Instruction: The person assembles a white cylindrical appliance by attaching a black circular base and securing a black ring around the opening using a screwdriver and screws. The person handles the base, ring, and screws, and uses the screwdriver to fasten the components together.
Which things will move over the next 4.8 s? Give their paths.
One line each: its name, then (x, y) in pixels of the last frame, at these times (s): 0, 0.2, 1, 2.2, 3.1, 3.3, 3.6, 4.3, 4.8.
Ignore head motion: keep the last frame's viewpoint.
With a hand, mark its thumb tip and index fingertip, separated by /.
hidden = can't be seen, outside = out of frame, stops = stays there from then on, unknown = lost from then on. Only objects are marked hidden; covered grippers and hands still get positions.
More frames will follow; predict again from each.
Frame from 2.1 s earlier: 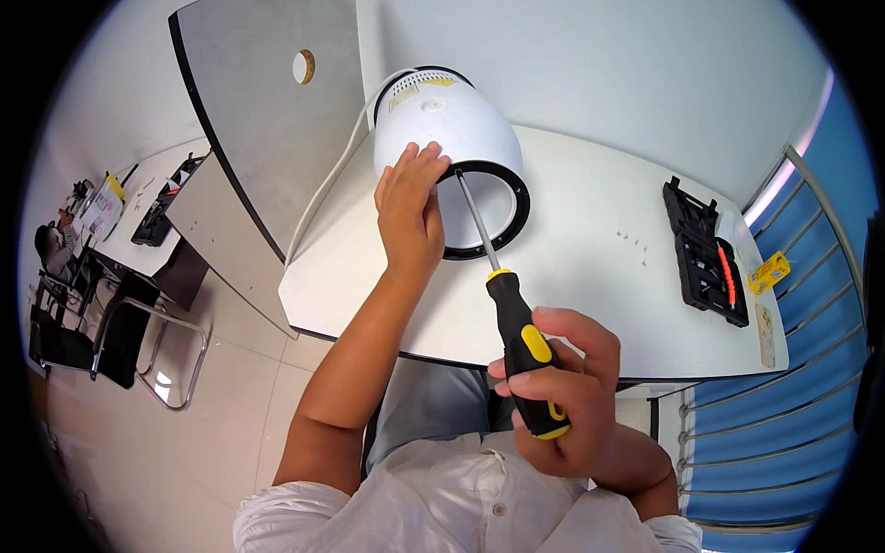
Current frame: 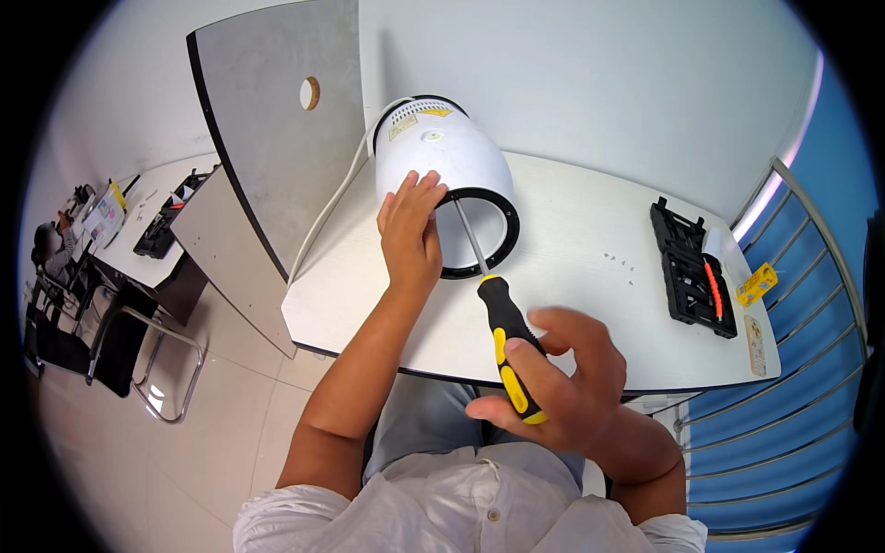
white cylindrical appliance with black rim: (445, 180) hidden hidden (445, 179) (455, 174) stops
black and yellow screwdriver: (496, 297) (495, 297) (499, 294) (494, 302) (583, 259) (590, 254) (595, 247) (601, 245) (603, 243)
small silver screw: (455, 198) (455, 198) (455, 197) (456, 196) (507, 184) (514, 181) (519, 180) stops
right hand: (469, 399)/(504, 350) (470, 414)/(486, 375) (469, 406)/(485, 360) (502, 391)/(516, 350) (607, 319)/(633, 280) (616, 315)/(639, 278) (623, 303)/(645, 269) (623, 296)/(643, 266) (638, 278)/(638, 270)

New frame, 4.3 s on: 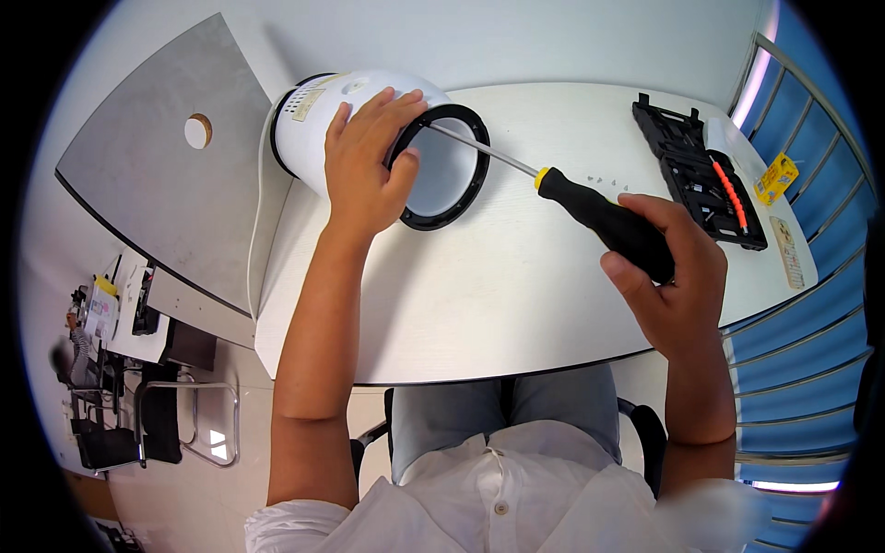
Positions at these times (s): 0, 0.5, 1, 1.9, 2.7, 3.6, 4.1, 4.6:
black and yellow screwdriver: (555, 185) (560, 179) (770, 173) (688, 216) (602, 303) (600, 305) (595, 304) (596, 298)
small silver screw: (629, 208) (629, 208) (629, 208) hidden (482, 229) (485, 230) (478, 231) (480, 222)
right hand: (605, 253)/(626, 202) (624, 220)/(624, 205) (787, 246)/(766, 217) (694, 274)/(692, 247) (627, 337)/(629, 307) (626, 339)/(629, 308) (619, 337)/(627, 305) (617, 334)/(633, 298)

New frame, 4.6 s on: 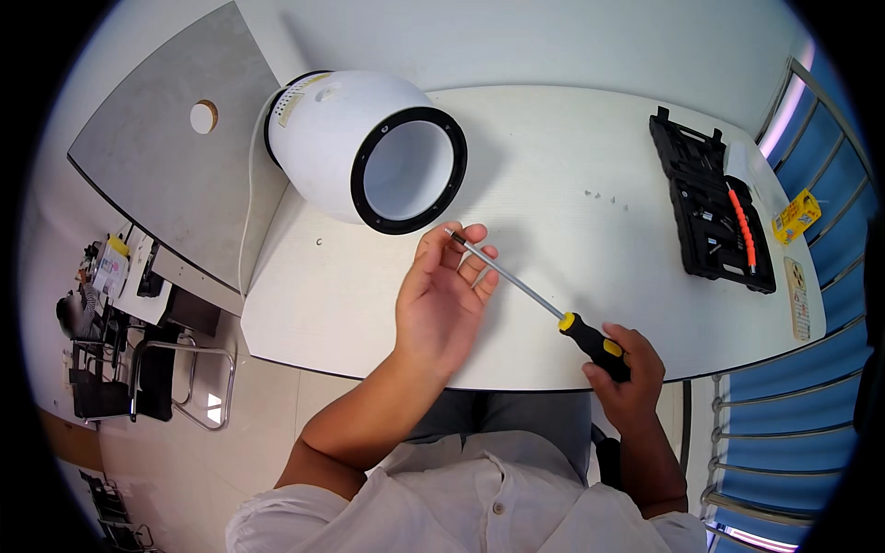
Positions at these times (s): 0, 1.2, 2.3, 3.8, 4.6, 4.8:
black and yellow screwdriver: (568, 324) (582, 191) (575, 196) (560, 201) (556, 193) (548, 185)
small silver screw: (447, 231) (472, 111) (468, 126) (444, 132) (450, 128) hidden
left hand: (429, 243)/(451, 232) (432, 77)/(427, 83) (439, 77)/(435, 84) (410, 122)/(424, 107) stops
right hand: (586, 365)/(608, 330) (616, 222)/(609, 220) (609, 225)/(606, 225) (597, 234)/(597, 226) (588, 245)/(607, 208) (605, 251)/(609, 209)

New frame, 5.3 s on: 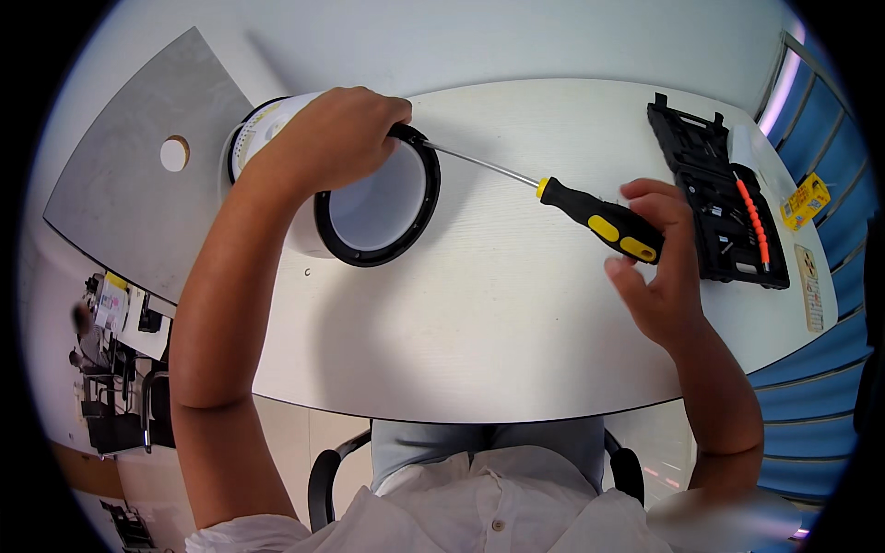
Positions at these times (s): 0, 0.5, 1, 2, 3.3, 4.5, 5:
black and yellow screwdriver: (548, 189) (549, 186) (553, 172) (575, 160) (573, 165) (569, 170) (679, 108)
small silver screw: hidden hidden (403, 141) (428, 122) (429, 125) (431, 124) (424, 125)
left hand: (382, 139)/(393, 122) (402, 143)/(399, 123) (309, 109)/(320, 91) (317, 112)/(314, 93) (315, 116)/(315, 96) stops
right hand: (614, 254)/(633, 208) (618, 238)/(637, 192) (649, 197)/(646, 175) (652, 184)/(656, 167) (644, 189)/(643, 170) (619, 209)/(628, 186) (728, 153)/(717, 150)

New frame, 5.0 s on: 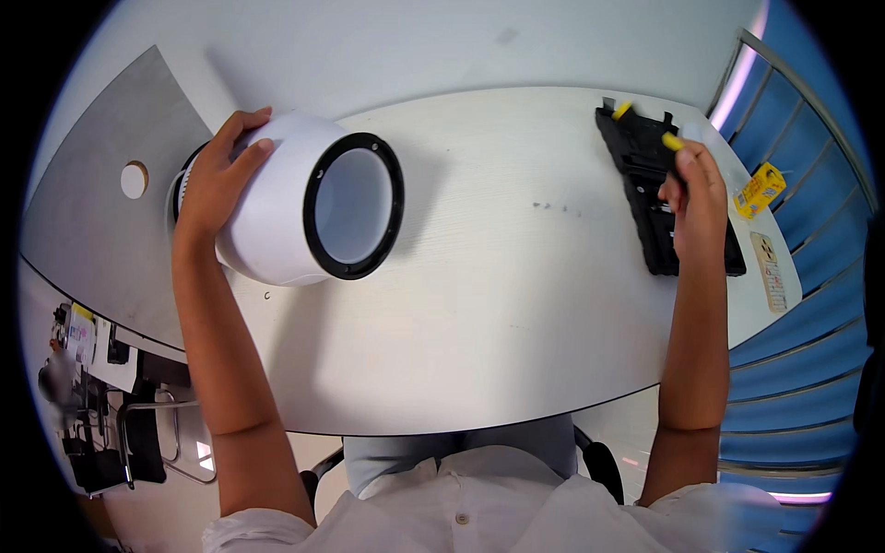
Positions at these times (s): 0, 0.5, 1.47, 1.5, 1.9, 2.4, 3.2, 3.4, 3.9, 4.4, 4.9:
black and yellow screwdriver: (625, 113) (643, 100) (594, 106) (592, 107) (552, 190) (549, 238) (543, 231) (541, 230) (534, 234) (515, 215) (508, 222)
small silver screw: (535, 205) (545, 214) (452, 230) (448, 231) (401, 240) (382, 257) (374, 251) (373, 250) (365, 248) (326, 201) (326, 206)
left hand: (263, 141)/(264, 120) (540, 224)/(551, 215) (495, 181)/(499, 173) (479, 188)/(485, 178) (389, 241)/(402, 234) (354, 254)/(370, 254) (349, 255)/(363, 246) (349, 256)/(365, 244) (349, 255)/(362, 240) (372, 392)/(390, 316) (344, 236)/(310, 143)
right hand: (675, 153)/(664, 151) (668, 146)/(651, 150) (640, 156)/(619, 149) (637, 159)/(614, 152) (619, 219)/(589, 196) (623, 248)/(592, 219) (615, 244)/(585, 217) (614, 245)/(586, 215) (608, 244)/(580, 221) (588, 248)/(573, 207) (579, 259)/(571, 213)

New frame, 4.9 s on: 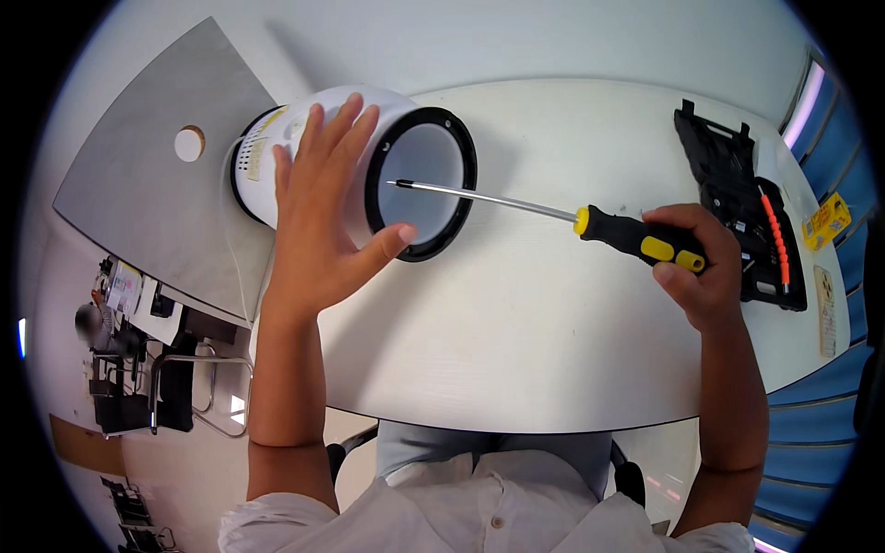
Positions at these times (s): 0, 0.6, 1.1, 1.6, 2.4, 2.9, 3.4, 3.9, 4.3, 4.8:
white cylindrical appliance with black rim: (355, 170) (360, 182) (353, 188) (352, 188) (346, 200) stops
black and yellow screwdriver: (585, 221) (550, 241) (550, 247) (575, 231) (579, 292) (572, 296) (567, 298) (561, 303) (558, 298) (552, 286)
small silver screw: (391, 182) (381, 198) (387, 210) (401, 215) (460, 328) (457, 331) (452, 332) (446, 336) (443, 335) (438, 330)
left hand: (407, 216)/(376, 115) (363, 217)/(346, 132) (356, 233)/(332, 144) (346, 235)/(328, 146) (297, 245)/(313, 166) (298, 240)/(312, 167) (299, 243)/(313, 169) (320, 263)/(310, 171) (338, 262)/(308, 173) (302, 247)/(313, 172)
right hand: (655, 271)/(651, 220) (639, 298)/(632, 236) (641, 299)/(631, 239) (655, 277)/(642, 231) (648, 295)/(633, 270) (641, 301)/(626, 274) (637, 304)/(621, 279) (633, 308)/(616, 283) (626, 307)/(611, 277) (613, 286)/(607, 263)

